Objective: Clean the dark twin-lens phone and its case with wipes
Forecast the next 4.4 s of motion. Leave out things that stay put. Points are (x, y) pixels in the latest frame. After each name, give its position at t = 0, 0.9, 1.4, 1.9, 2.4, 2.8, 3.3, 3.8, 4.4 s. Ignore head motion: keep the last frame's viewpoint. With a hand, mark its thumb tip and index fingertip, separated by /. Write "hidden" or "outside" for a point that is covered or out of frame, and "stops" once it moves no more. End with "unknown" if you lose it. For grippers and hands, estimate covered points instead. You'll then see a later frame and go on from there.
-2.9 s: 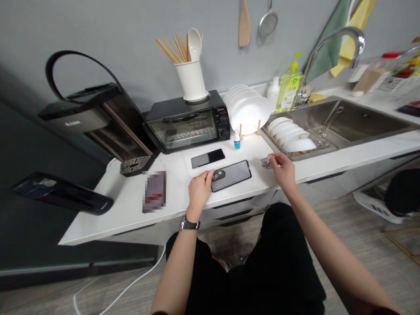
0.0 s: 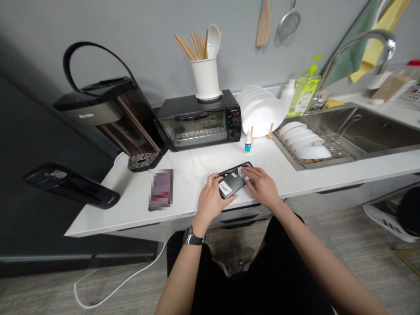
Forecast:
dark twin-lens phone: (235, 181) (237, 181) (238, 179) (236, 181) (240, 176) (237, 180) (234, 180) (238, 178) (241, 175)
small white wipe: (243, 173) (238, 182) (227, 175) (241, 178) (241, 179) (241, 179) (236, 170) (233, 184) hidden
left hand: (234, 197)/(225, 178) (231, 195)/(217, 169) (228, 192)/(218, 168) (233, 194)/(217, 167) (223, 190)/(217, 167) (231, 193)/(216, 166) (232, 192)/(219, 166) (228, 192)/(218, 167) (226, 189)/(219, 167)
right hand: (247, 179)/(240, 171) (241, 194)/(234, 182) (228, 181)/(227, 172) (240, 189)/(239, 174) (222, 189)/(220, 178) (239, 194)/(238, 179) (232, 178)/(232, 168) (235, 197)/(230, 182) (224, 184)/(224, 173)

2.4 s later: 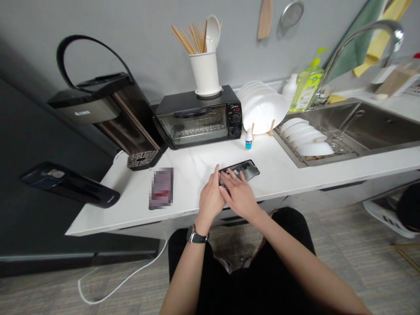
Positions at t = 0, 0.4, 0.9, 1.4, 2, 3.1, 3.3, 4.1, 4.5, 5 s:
small white wipe: (243, 177) (243, 178) (237, 168) (235, 182) hidden hidden (226, 184) (239, 178) (245, 175) (244, 177)
left hand: (225, 189)/(218, 165) (233, 192)/(217, 165) (233, 191)/(220, 164) (229, 191)/(218, 165) (227, 188)/(220, 165) (222, 188)/(220, 165) (224, 188)/(219, 165) (222, 188)/(218, 164) (234, 192)/(219, 164) (232, 190)/(221, 164)
right hand: (223, 188)/(221, 176) (241, 192)/(239, 177) (233, 176)/(233, 166) (236, 195)/(232, 181) (226, 182)/(225, 171) (222, 192)/(219, 178) (228, 199)/(224, 184) (224, 187)/(220, 176) (246, 187)/(240, 175) (235, 175)/(231, 167)

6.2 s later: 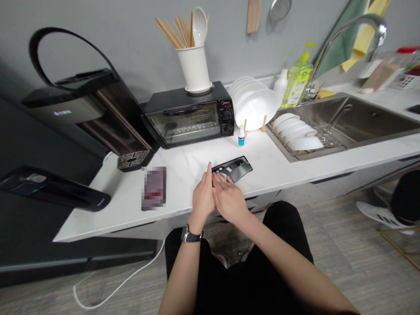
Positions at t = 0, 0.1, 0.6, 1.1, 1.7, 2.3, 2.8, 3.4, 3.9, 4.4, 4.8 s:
dark twin-lens phone: (235, 171) (234, 173) (231, 175) (234, 171) (230, 175) (234, 170) (227, 176) (229, 175) (227, 176) (235, 170) (232, 172)
small white wipe: (221, 177) (222, 180) (241, 163) (240, 162) (239, 161) (223, 181) (234, 163) (237, 163) (228, 166) (221, 178) (231, 168)
left hand: (215, 185)/(210, 163) (215, 186)/(210, 163) (229, 188)/(213, 161) (214, 187)/(210, 163) (228, 188)/(212, 162) (220, 186)/(211, 163) (228, 188)/(213, 162) (228, 187)/(210, 162) (224, 185)/(210, 162) stops
right hand: (215, 188)/(212, 176) (217, 194)/(212, 181) (243, 166)/(241, 158) (215, 189)/(212, 176) (243, 165)/(241, 156) (225, 191)/(218, 179) (235, 167)/(231, 157) (239, 171)/(234, 160) (227, 176)/(223, 164) (225, 180)/(218, 169) (227, 179)/(220, 168)

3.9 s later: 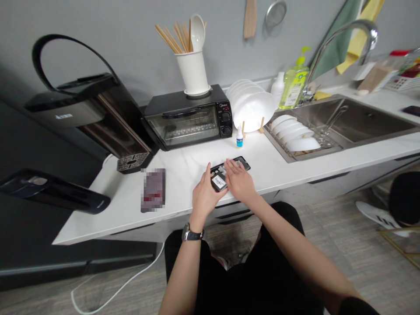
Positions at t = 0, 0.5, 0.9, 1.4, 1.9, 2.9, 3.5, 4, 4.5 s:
dark twin-lens phone: (226, 177) (234, 170) (231, 173) (226, 176) (226, 175) (236, 174) (224, 181) (225, 181) (237, 171)
small white wipe: (227, 167) (220, 179) (229, 168) (232, 167) (237, 158) (205, 189) (226, 168) (228, 169) (204, 188)
left hand: (223, 186)/(209, 163) (222, 187)/(210, 163) (222, 187)/(210, 164) (225, 187)/(211, 164) (221, 187)/(210, 163) (214, 192)/(218, 191) (220, 188)/(220, 186) (221, 187)/(221, 187) (216, 190)/(218, 190)
right hand: (226, 177)/(221, 165) (224, 181)/(217, 170) (226, 180)/(219, 169) (230, 177)/(224, 166) (241, 161)/(238, 153) (213, 194)/(203, 186) (229, 172)/(223, 168) (231, 173)/(227, 170) (212, 189)/(205, 182)

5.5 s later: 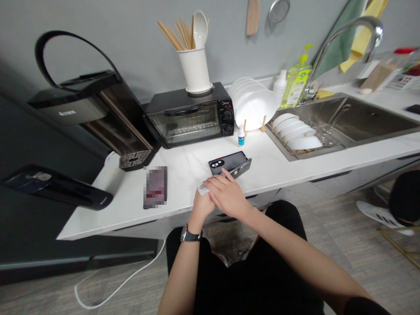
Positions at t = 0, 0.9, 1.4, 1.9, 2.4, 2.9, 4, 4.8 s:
dark twin-lens phone: (239, 171) (244, 174) (230, 176) (238, 169) (230, 176) (239, 169) (223, 180) (222, 180)
small white wipe: (203, 190) (210, 184) (243, 158) (204, 189) (239, 158) (205, 191) (224, 170) (222, 172)
left hand: (215, 189)/(219, 188) (216, 191)/(221, 191) (223, 185)/(221, 188) (216, 189)/(220, 189) (223, 185)/(220, 189) (216, 188)/(220, 188) (221, 185)/(219, 191) (221, 185)/(220, 190)
right hand: (213, 189)/(205, 183) (214, 189)/(207, 179) (247, 159)/(245, 163) (210, 190)/(205, 184) (244, 157)/(240, 162) (211, 191)/(202, 182) (227, 172)/(225, 172) (227, 174)/(223, 173)

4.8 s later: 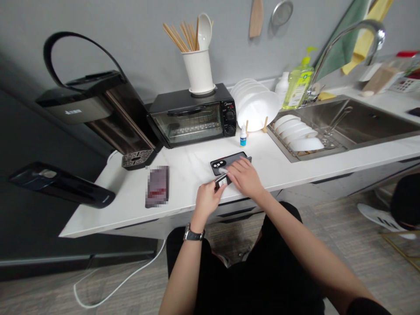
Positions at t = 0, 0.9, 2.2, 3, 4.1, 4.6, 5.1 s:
dark twin-lens phone: (224, 180) (232, 176) (241, 168) (229, 178) (236, 168) (230, 171) (235, 167)
small white wipe: (224, 171) (241, 161) (215, 180) (232, 167) (205, 186) (244, 161) (243, 149)
left hand: (223, 185)/(221, 190) (225, 184)/(221, 189) (221, 186)/(222, 188) (224, 184)/(222, 189) (218, 188)/(221, 188) (224, 175)/(224, 174) (237, 170)/(235, 164)
right hand: (229, 174)/(225, 173) (244, 162)/(240, 162) (223, 180)/(216, 172) (237, 166)/(237, 168) (208, 191)/(201, 185) (248, 161)/(245, 170) (245, 160)/(237, 152)

